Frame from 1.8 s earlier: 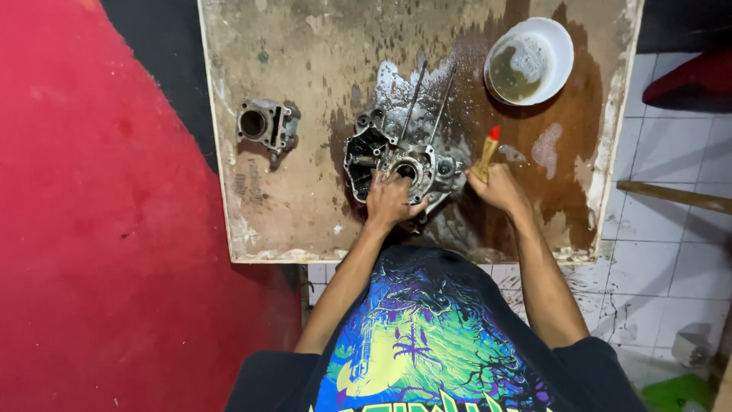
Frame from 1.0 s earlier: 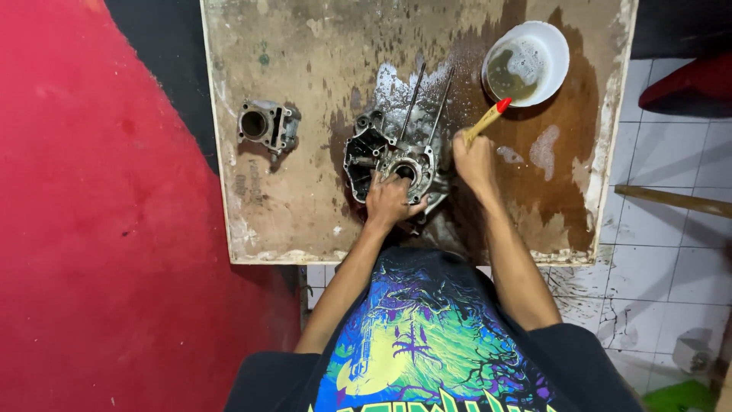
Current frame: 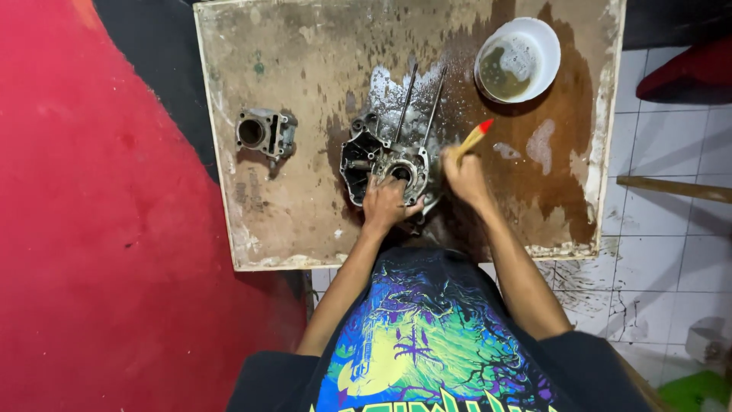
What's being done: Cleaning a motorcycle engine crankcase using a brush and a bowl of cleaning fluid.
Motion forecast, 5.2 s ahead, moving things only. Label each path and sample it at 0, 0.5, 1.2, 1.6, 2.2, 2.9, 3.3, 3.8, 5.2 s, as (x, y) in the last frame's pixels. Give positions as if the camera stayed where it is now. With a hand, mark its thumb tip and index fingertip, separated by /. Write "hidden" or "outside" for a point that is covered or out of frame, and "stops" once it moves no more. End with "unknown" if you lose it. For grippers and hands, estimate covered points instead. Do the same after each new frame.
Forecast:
red-tipped wooden paintbrush: (463, 148) (465, 147) (500, 150) (481, 173) (480, 165) (486, 174) (481, 167) (429, 174) (423, 148)
left hand: (423, 201)/(402, 190) (424, 203)/(402, 191) (421, 193)/(405, 185) (407, 183)/(404, 187) (430, 216)/(406, 188) (427, 212)/(404, 198) (428, 212)/(408, 193) (403, 209)/(365, 154) (399, 209)/(378, 160)
right hand: (445, 152)/(443, 160) (452, 150)/(453, 163) (485, 146)/(477, 150) (467, 166)/(461, 169) (469, 158)/(462, 159) (470, 167)/(464, 171) (462, 164)/(458, 169) (422, 170)/(426, 170) (409, 152)/(410, 155)

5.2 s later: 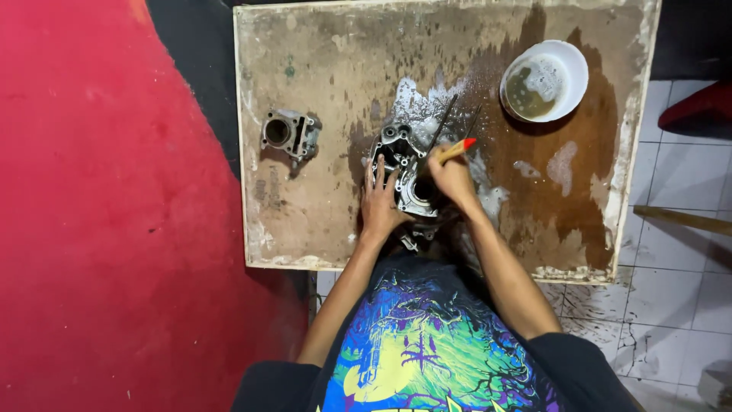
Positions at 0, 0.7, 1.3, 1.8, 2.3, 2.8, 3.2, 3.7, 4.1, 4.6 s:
red-tipped wooden paintbrush: (443, 158) (432, 164) (444, 166) (425, 183) (442, 181) (426, 186) (430, 148) (557, 92) (561, 97) (533, 111)
left hand: (414, 216)/(397, 166) (414, 217)/(398, 168) (413, 214)/(398, 168) (416, 214)/(399, 168) (414, 214)/(398, 170) (412, 214)/(398, 170) (416, 214)/(387, 163) (416, 213)/(398, 169) (412, 215)/(398, 170) (422, 214)/(368, 165)
right hand: (428, 161)/(429, 164) (418, 162)/(419, 164) (441, 182)/(446, 179) (413, 180)/(413, 170) (444, 186)/(454, 188) (422, 189)/(424, 188) (421, 154)/(422, 153) (550, 86)/(554, 87) (547, 97)/(552, 92) (517, 104)/(519, 96)

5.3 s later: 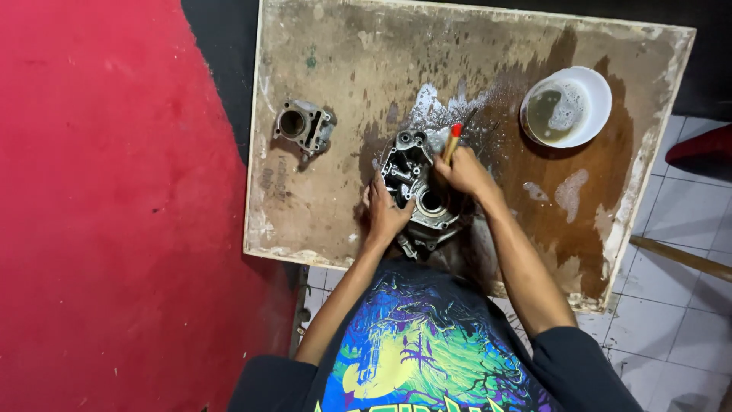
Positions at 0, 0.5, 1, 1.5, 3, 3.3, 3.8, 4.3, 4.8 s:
red-tipped wooden paintbrush: (447, 153) (451, 148) (441, 154) (395, 185) (470, 136) (580, 129) (582, 126) (619, 153) (580, 150)
left hand: (415, 199)/(377, 169) (415, 200)/(378, 169) (414, 200)/(376, 170) (417, 223)/(398, 178) (390, 186)/(376, 176) (387, 187)/(373, 182) (392, 198)/(388, 195) stops
right hand: (438, 152)/(440, 154) (442, 145)/(441, 145) (435, 150)/(434, 151) (384, 180)/(384, 174) (457, 132)/(458, 130) (572, 121)/(577, 120) (573, 124)/(580, 119) (623, 143)/(619, 140) (560, 147)/(565, 137)

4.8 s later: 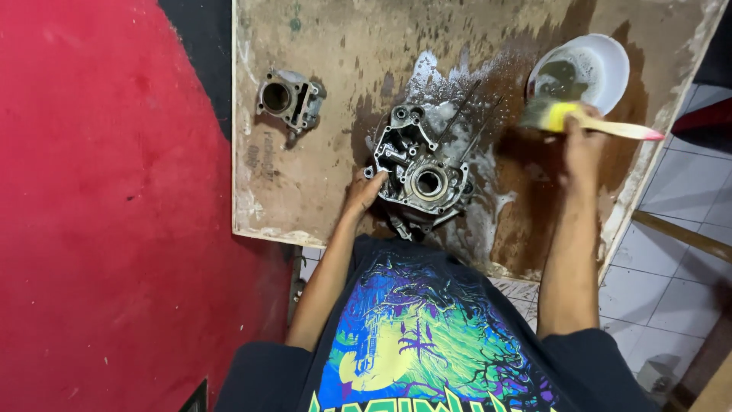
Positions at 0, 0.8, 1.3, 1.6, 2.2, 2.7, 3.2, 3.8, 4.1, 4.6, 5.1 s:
red-tipped wooden paintbrush: (589, 122) (401, 122) (432, 110) (413, 137) (410, 112) (406, 130) (408, 134) (397, 144) (420, 131) (384, 162) (378, 178)
left hand: (385, 173)/(387, 173) (402, 188)/(366, 152) (402, 189)/(367, 153) (400, 190)/(368, 152) (403, 192)/(371, 154) (403, 193)/(371, 155) (405, 196)/(373, 157) (404, 196)/(373, 158) (406, 197)/(374, 157) (398, 187)/(380, 163) (394, 185)/(384, 173)
right hand: (568, 119)/(574, 107) (397, 136)/(392, 126) (415, 116)/(416, 107) (400, 138)/(406, 135) (399, 125)/(406, 129) (394, 129)/(405, 130) (398, 137)/(405, 135) (388, 136)/(398, 133) (402, 143)/(412, 141) (385, 167)/(388, 166) (384, 171)/(385, 164)

